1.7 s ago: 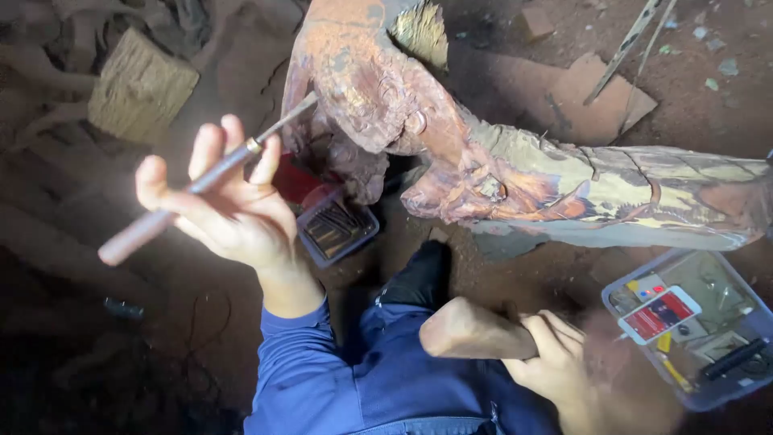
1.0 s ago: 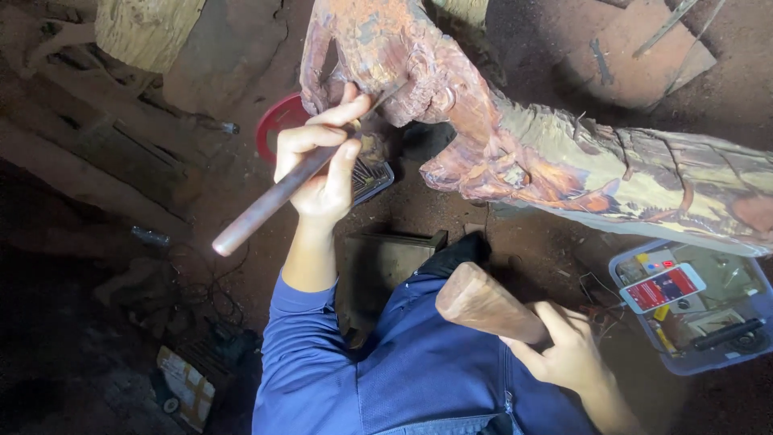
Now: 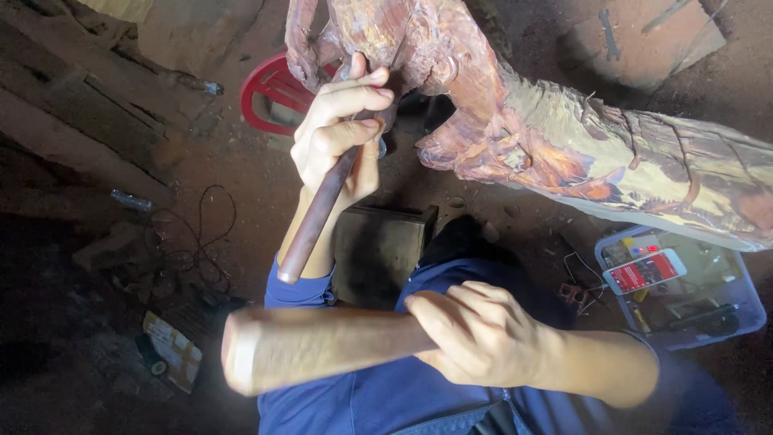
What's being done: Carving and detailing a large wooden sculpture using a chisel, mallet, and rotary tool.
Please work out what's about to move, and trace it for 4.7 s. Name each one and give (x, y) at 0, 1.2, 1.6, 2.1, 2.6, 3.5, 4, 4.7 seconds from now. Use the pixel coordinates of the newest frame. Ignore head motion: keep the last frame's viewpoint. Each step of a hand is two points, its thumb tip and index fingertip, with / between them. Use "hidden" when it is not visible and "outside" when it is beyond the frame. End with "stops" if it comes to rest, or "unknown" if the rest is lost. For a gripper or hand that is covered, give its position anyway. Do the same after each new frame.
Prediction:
long chisel with dark wooden handle: (342, 167) (359, 197) (353, 179) (347, 177) (350, 172) (323, 153) (327, 151) (332, 148)
wooden club mallet: (344, 342) (367, 345) (365, 357) (356, 334) (353, 324) (347, 346) (318, 310) (323, 327)
left hand: (388, 115)/(371, 132) (409, 135)/(401, 140) (387, 122)/(369, 129) (385, 115)/(369, 125) (387, 115)/(372, 122) (379, 103)/(362, 101) (381, 96)/(362, 100) (382, 91)/(370, 94)
right hand: (412, 333)/(415, 295) (429, 349)/(433, 300) (432, 354)/(429, 305) (424, 332)/(419, 286) (420, 330)/(413, 281) (419, 352)/(412, 298) (393, 333)/(399, 284) (401, 355)/(407, 294)

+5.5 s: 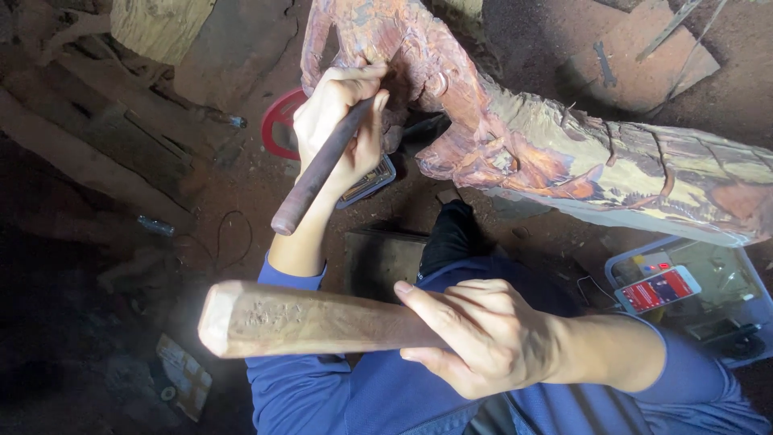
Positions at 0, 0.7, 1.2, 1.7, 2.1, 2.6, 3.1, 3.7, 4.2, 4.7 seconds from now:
long chisel with dark wooden handle: (341, 138) (353, 104) (324, 131) (348, 134) (312, 182) (523, 157) (506, 132) (483, 142) (484, 136) (488, 137)
wooden club mallet: (332, 323) (346, 250) (346, 317) (336, 278) (438, 222) (662, 226) (638, 225) (633, 218) (647, 206) (653, 207)
left hand: (385, 89)/(373, 95) (386, 75)/(385, 72) (375, 96)/(361, 92) (391, 92)/(383, 92) (371, 169)/(364, 166) (535, 175)/(554, 139) (550, 169)/(531, 129) (531, 183)/(511, 142) (536, 178)/(511, 137) (532, 176)/(511, 138)
right hand: (407, 342)/(405, 285) (414, 336)/(418, 264) (412, 357)/(415, 294) (406, 330)/(413, 268) (476, 308)/(493, 252) (597, 256)/(624, 204) (572, 261)/(598, 220) (564, 256)/(587, 220) (575, 248)/(597, 206) (576, 251)/(604, 212)

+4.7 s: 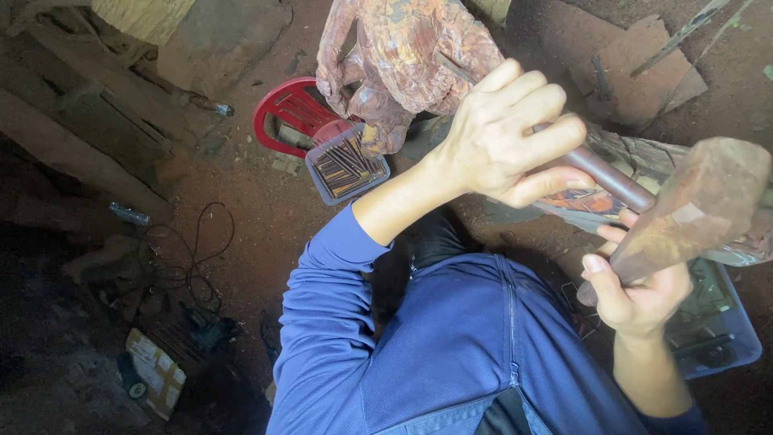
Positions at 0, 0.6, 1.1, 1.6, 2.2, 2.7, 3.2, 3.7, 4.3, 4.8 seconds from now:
long chisel with dark wooden handle: (546, 133) (549, 135) (453, 243) (449, 259) (433, 238) (388, 225) (355, 162) (372, 197) (380, 167) (369, 167)
wooden club mallet: (676, 221) (693, 247) (698, 261) (683, 254) (715, 289) outside (720, 302) (599, 334) (495, 362) (451, 313)
left hand: (593, 178)/(569, 137) (596, 182)/(566, 132) (483, 256)/(472, 241) (468, 262)/(464, 247) (441, 244)/(447, 231) (403, 235)/(412, 226) (382, 169)/(346, 106) (380, 227)/(374, 226) (387, 200)/(383, 200) (365, 205)/(368, 206)
right hand: (594, 260)/(626, 223) (600, 245)/(664, 214) (634, 267)/(659, 237) (645, 244)/(669, 218) (684, 267)/(755, 236) outside (739, 262)/outside unknown

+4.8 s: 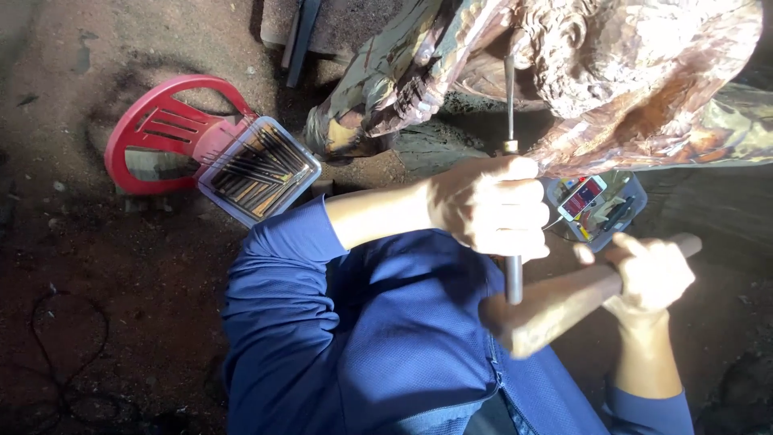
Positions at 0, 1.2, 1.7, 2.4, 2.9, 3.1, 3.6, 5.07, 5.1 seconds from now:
long chisel with dark wooden handle: (512, 181) (507, 181) (516, 180) (530, 173) (532, 167) (524, 188) (608, 233) (472, 261) (475, 261)
wooden club mallet: (577, 296) (551, 319) (563, 313) (544, 331) (506, 337) (500, 357) (621, 390) (461, 291) (461, 289)
left hand: (547, 233)/(536, 230) (555, 256)/(547, 250) (560, 251)/(563, 253) (555, 272)/(526, 239) (567, 253)/(526, 229) (557, 257)/(556, 256) (639, 290)/(653, 292) (503, 297)/(502, 285) (504, 298)/(503, 284)
right hand: (581, 244)/(607, 255) (559, 267)/(577, 272) (565, 263)/(594, 269) (552, 277)/(574, 285) (520, 296)/(534, 293) (519, 304)/(517, 304) (575, 314)/(622, 303) (452, 304)/(457, 307) (453, 303)/(460, 303)

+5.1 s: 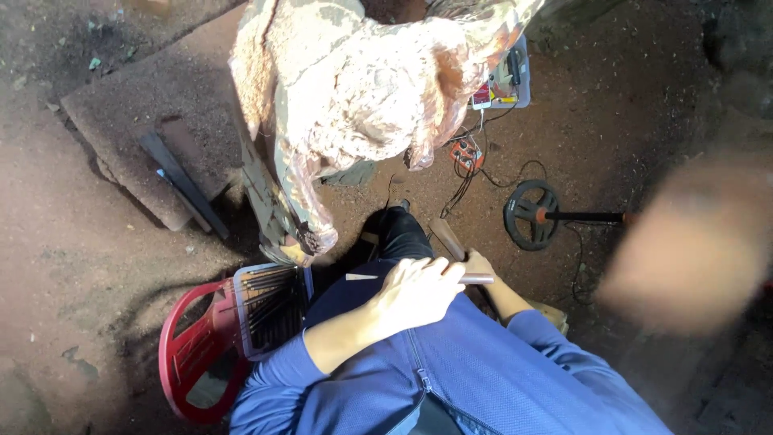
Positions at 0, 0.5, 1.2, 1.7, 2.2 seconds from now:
long chisel with dark wooden handle: (420, 278) (291, 275) (293, 271) hidden hidden
wooden club mallet: (454, 247) (423, 224) (416, 240) (405, 227) (401, 235)
left hand: (460, 285)/(453, 273) (338, 242)/(294, 235) (329, 229)/(287, 226) unknown
right hand: (458, 263)/(464, 255) (430, 243)/(436, 227) (437, 252)/(436, 239) (417, 241)/(426, 236) (410, 246)/(414, 240)

